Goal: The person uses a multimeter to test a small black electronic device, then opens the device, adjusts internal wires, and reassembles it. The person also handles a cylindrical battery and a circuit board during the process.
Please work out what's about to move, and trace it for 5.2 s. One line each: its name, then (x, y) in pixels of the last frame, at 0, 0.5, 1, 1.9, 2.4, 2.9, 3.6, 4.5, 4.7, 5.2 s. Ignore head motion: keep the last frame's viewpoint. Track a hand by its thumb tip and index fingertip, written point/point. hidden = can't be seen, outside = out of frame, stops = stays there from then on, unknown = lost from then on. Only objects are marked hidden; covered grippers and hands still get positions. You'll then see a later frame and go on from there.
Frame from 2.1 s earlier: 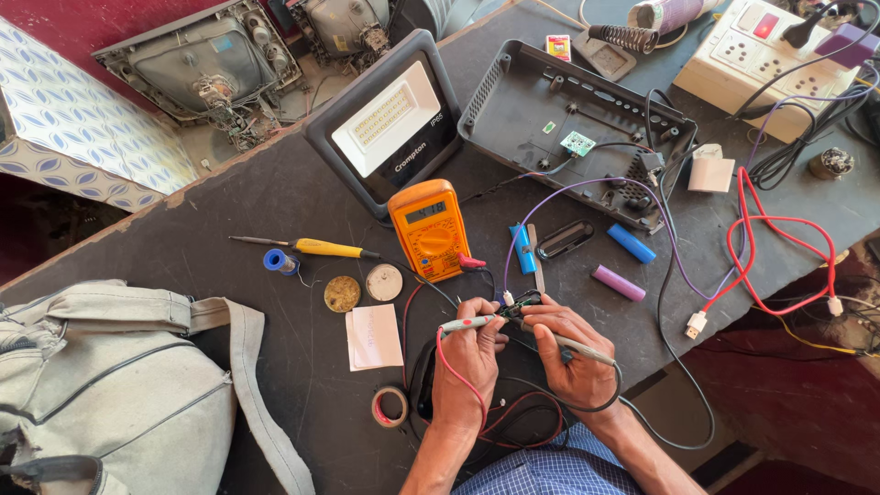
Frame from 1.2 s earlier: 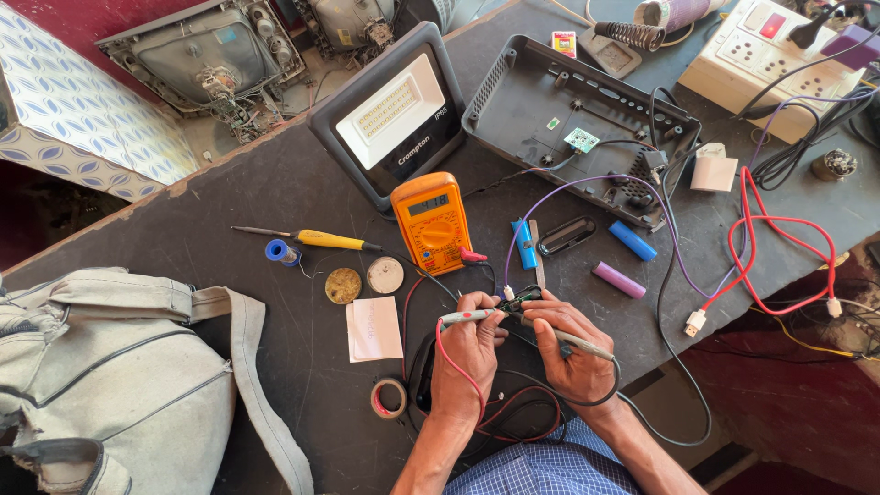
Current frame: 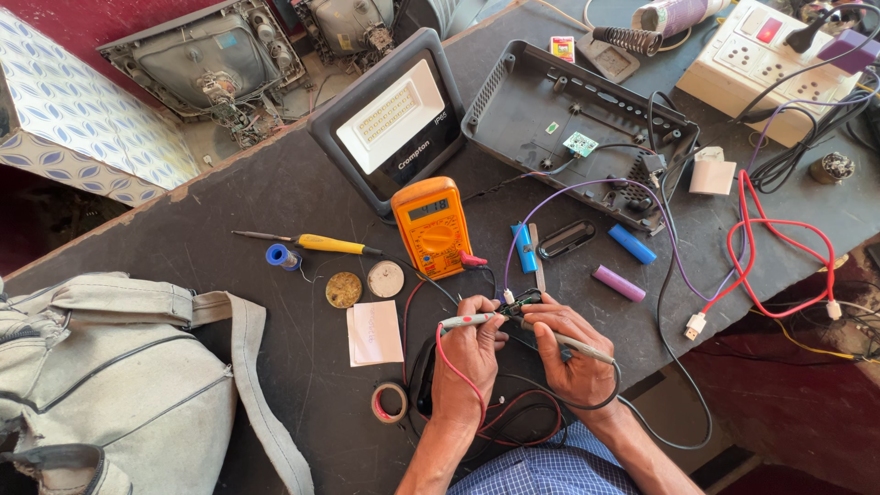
red multimeter probe: (467, 320) (421, 350) (270, 439) (352, 396) (348, 385) (365, 388) (338, 423) (362, 396) (361, 395) (348, 393)
black multimeter probe: (572, 344) (591, 362) outside (475, 388) (508, 379) (499, 379) hidden hidden (506, 365) (505, 361)
teal and black battery with wires: hidden (460, 347) (460, 347) (448, 357) (459, 355) (465, 354) (500, 329) (463, 341) (461, 340) (431, 337)
left hand: (500, 313)/(497, 308) (458, 327)/(458, 308) (272, 412)/(269, 389) (390, 377)/(395, 359) (381, 362)/(395, 348) (404, 373)/(423, 358) (367, 409)/(391, 378) (381, 371)/(404, 356) (377, 371)/(400, 354) (358, 372)/(378, 351)
right hand: (535, 324)/(529, 318) (556, 335)/(549, 329) outside/(394, 475) (450, 386)/(455, 366) (474, 372)/(476, 347) (470, 378)/(464, 341) (516, 337)/(500, 329) (480, 347)/(463, 345) (474, 351)/(462, 348) (477, 350)/(470, 316)

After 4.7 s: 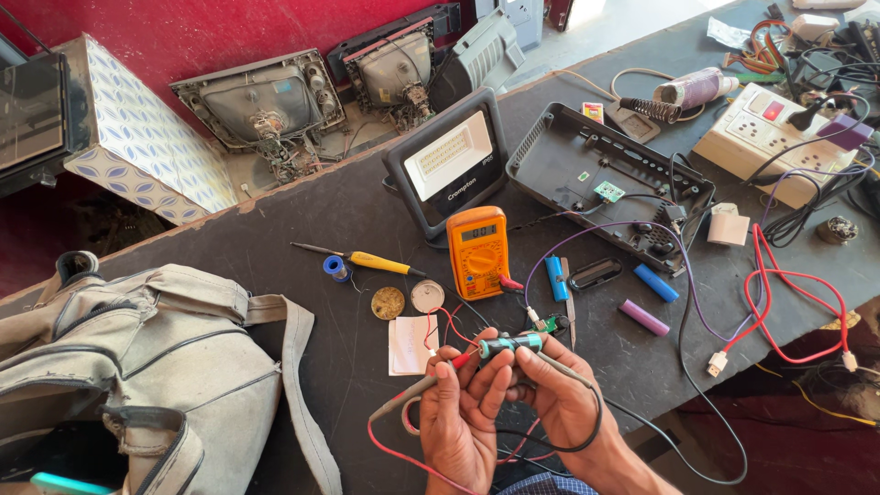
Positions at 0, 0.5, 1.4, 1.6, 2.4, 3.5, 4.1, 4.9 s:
red multimeter probe: (421, 385) (403, 386) (390, 390) stops
teal and black battery with wires: (510, 344) (478, 341) (448, 341) stops
left hand: (436, 364)/(458, 350) (412, 368)/(431, 350) (389, 375)/(408, 355) (390, 374)/(410, 354) (392, 372)/(411, 353) stops
right hand: (527, 350)/(514, 348) (529, 350)/(520, 322) (560, 355)/(518, 344) stops

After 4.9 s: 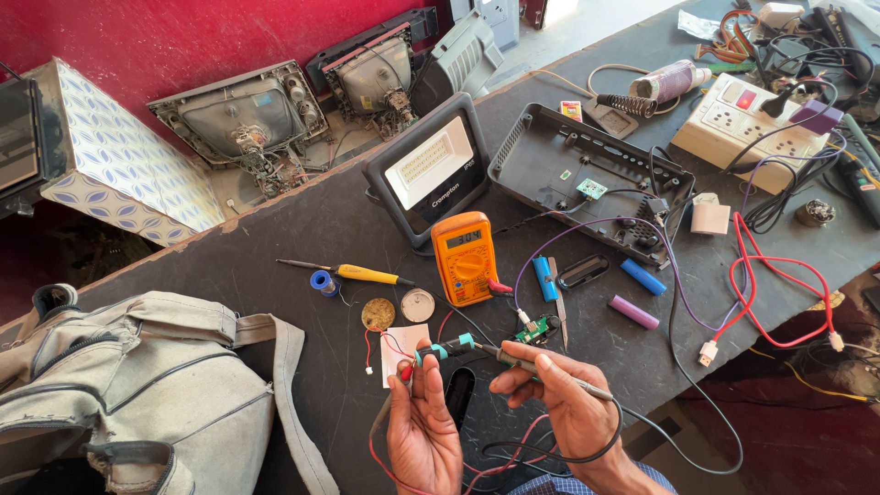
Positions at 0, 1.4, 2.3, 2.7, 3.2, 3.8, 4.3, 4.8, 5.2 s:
red multimeter probe: (389, 401) (368, 395) hidden hidden hidden hidden hidden (205, 454) (205, 454)
black multimeter probe: (547, 373) (521, 385) hidden hidden hidden hidden hidden (503, 283) (503, 283)
teal and black battery with wires: (444, 348) (333, 340) (315, 255) stops
purple charger plug: (817, 115) (817, 115) (817, 115) (789, 126) (766, 211) (800, 143) (835, 83) outside hidden
left hand: (391, 381)/(409, 363) (361, 379)/(354, 365) (463, 288)/(444, 231) (509, 230)/(491, 180) (515, 189)/(498, 151) (512, 180)/(499, 157) (482, 218)/(473, 200) (419, 308)/(418, 288) (364, 338)/(341, 295)
right hand: (547, 359)/(509, 349) (543, 416)/(500, 367) outside (815, 109)/(828, 83) (769, 199)/(781, 183) (793, 130)/(805, 119) (821, 103)/(855, 67) (552, 221)/(546, 186) (511, 272)/(499, 230)

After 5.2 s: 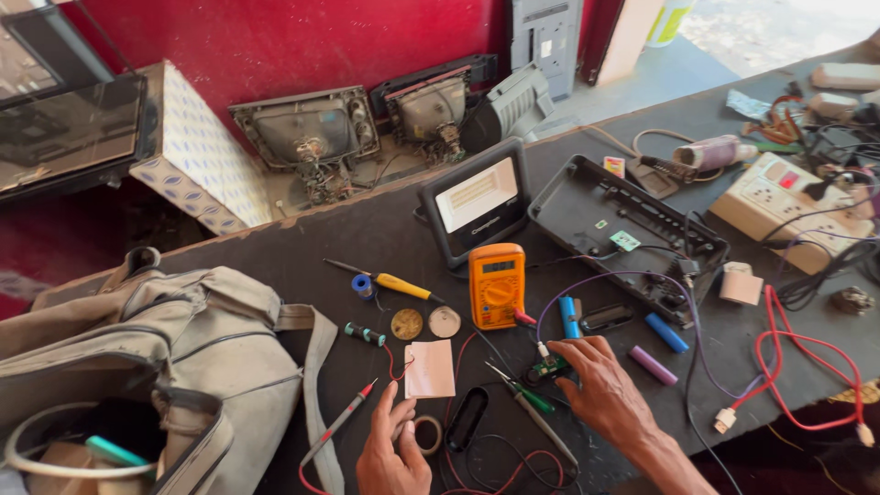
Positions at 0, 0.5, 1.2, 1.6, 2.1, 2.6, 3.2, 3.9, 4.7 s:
teal and black battery with wires: (364, 334) (364, 334) (348, 405) outside outside outside (493, 481) outside outside
black oval casing: (466, 419) (466, 419) (466, 419) (466, 419) hidden hidden outside stops
left hand: (405, 428)/(389, 381) (378, 447)/(359, 403) (345, 408)/(353, 390) outside/(417, 484) outside/(416, 486) outside/(403, 481) outside outside/(435, 490) outside
right hand: (556, 384)/(547, 339) (541, 394)/(532, 348) (525, 465)/(522, 432) outside/(468, 452) (467, 479)/(464, 471) (460, 483)/(452, 464) (526, 461)/(519, 447) outside/(478, 483) outside/(470, 443)

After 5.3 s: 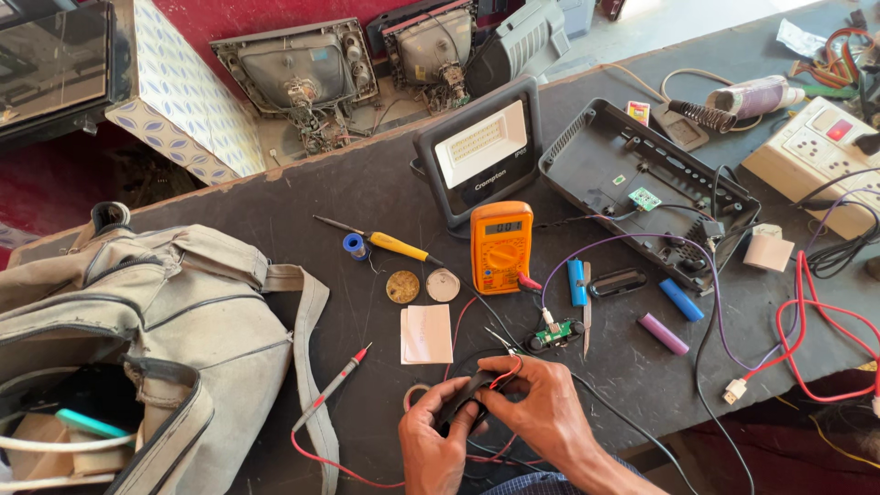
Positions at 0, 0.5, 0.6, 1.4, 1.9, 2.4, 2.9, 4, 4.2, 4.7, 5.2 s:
green circuit board on black cover: (554, 334) (554, 334) (556, 333) (600, 323) (600, 332) (584, 338) (587, 337) (576, 333) (577, 341) (618, 348) (605, 345)
teal and black battery with wires: (467, 396) (474, 392) (475, 391) (485, 385) stops
black oval casing: (465, 399) (487, 392) (493, 389) stops
purple charging cable: (657, 235) (657, 235) (657, 235) (688, 244) (699, 256) (690, 272) (694, 270) (682, 259) stops
left hand: (473, 404)/(470, 382) (478, 405)/(476, 371) (478, 405)/(476, 366) (596, 342)/(565, 294) (579, 340)/(571, 319) (572, 351)/(569, 335) (574, 353)/(569, 334) (552, 343)/(540, 319) (564, 354)/(550, 324) (575, 371)/(559, 318) (581, 383)/(518, 301)
right hand: (486, 394)/(485, 365) (571, 332)/(570, 317) (560, 321)/(567, 310) (592, 300)/(588, 304) (579, 318)/(578, 321) (574, 325)/(572, 328) (571, 333)/(567, 327) (584, 341)/(559, 338) (594, 338)/(569, 329) (594, 344)/(581, 320) (594, 347)/(586, 314)

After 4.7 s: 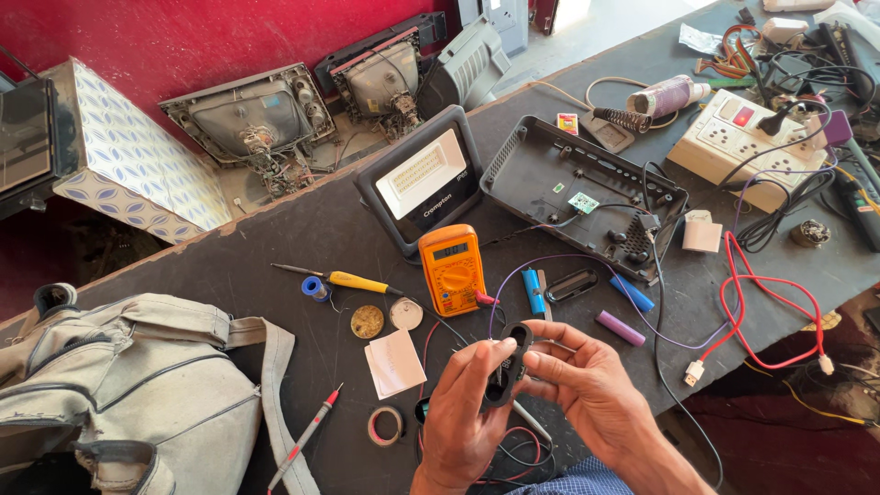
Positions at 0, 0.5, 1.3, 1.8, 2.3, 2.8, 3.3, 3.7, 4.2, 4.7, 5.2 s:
green circuit board on black cover: (507, 364) (509, 361) (597, 330) (548, 358) (506, 367) (454, 377) (415, 385) (404, 389) (393, 383) (405, 393) (425, 395)
black oval casing: (422, 410) (422, 410) (422, 410) (422, 410) (450, 422) (455, 409) (455, 409) (455, 409) (455, 409) (455, 409) hidden
left hand: (520, 382)/(489, 336) (519, 394)/(448, 325) (541, 331)/(540, 314) (518, 385)/(505, 382) (481, 403)/(473, 396) (452, 391)/(453, 368) (410, 399)/(412, 368) (409, 406)/(407, 366) (395, 398)/(407, 373) (393, 405)/(416, 381) (415, 405)/(433, 389)
right hand: (537, 353)/(526, 330) (536, 356)/(529, 324) (621, 332)/(617, 302) (572, 357)/(566, 329) (528, 365)/(520, 334) (475, 366)/(464, 339) (510, 387)/(509, 376) (491, 392)/(485, 380) (501, 381)/(493, 372) (485, 382)/(481, 369) (458, 406)/(449, 383)

